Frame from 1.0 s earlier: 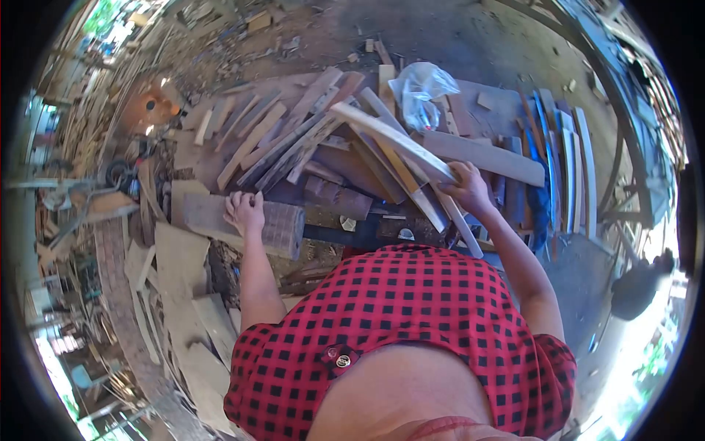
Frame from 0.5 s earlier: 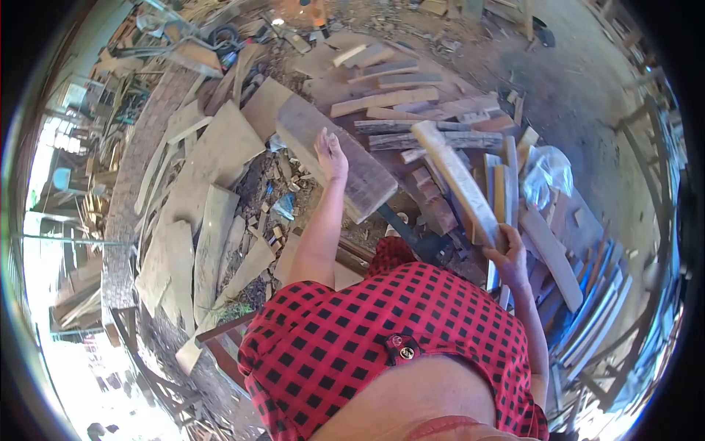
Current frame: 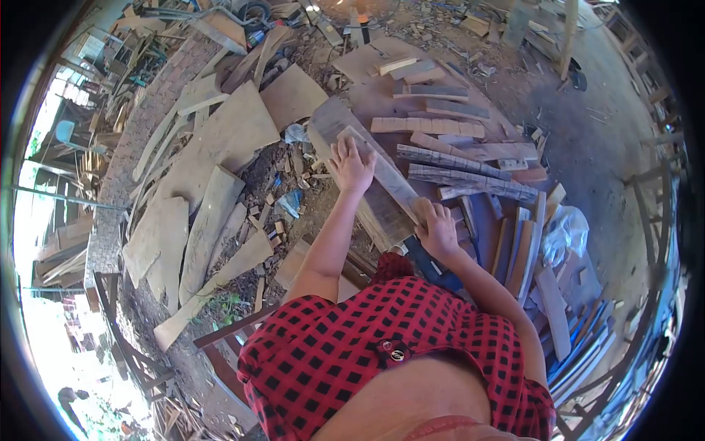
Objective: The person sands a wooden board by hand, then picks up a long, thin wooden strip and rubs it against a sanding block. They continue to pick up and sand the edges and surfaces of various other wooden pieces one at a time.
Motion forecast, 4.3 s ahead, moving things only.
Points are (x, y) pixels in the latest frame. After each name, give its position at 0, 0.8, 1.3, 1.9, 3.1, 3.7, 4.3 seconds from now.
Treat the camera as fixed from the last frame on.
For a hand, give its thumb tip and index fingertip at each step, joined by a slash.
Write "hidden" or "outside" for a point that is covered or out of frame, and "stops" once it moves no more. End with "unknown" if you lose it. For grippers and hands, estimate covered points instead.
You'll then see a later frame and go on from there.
long pale wooden strip: (384, 174) (365, 145) (367, 155) hidden (367, 152) stops
short yellow-edged sanding block: (525, 251) (525, 251) (525, 251) (525, 251) (525, 251) (526, 251) (470, 200)
left hand: (374, 155)/(347, 137) (354, 110)/(335, 96) (359, 116)/(340, 103) unknown
right hand: (418, 229)/(424, 203) (386, 193)/(383, 167) (498, 247)/(514, 229) (545, 313)/(563, 299) (514, 267)/(534, 260) (516, 266)/(532, 264) (473, 221)/(479, 203)

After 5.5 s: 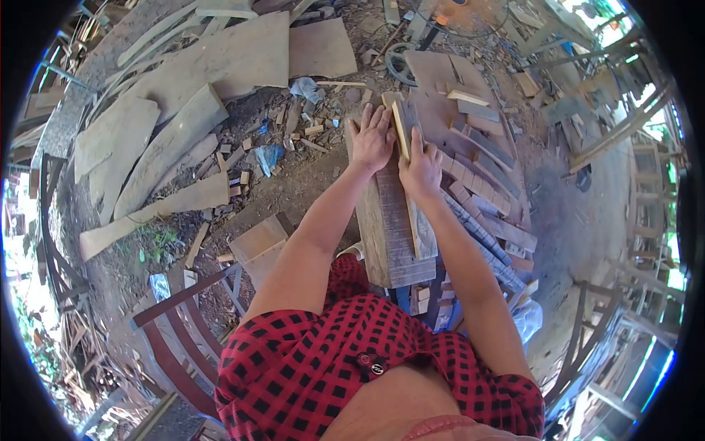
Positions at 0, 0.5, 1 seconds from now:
short yellow-edged sanding block: (407, 130) (421, 221) (402, 120)
right hand: (405, 160)/(417, 128) (417, 253)/(433, 222) (400, 147)/(414, 116)

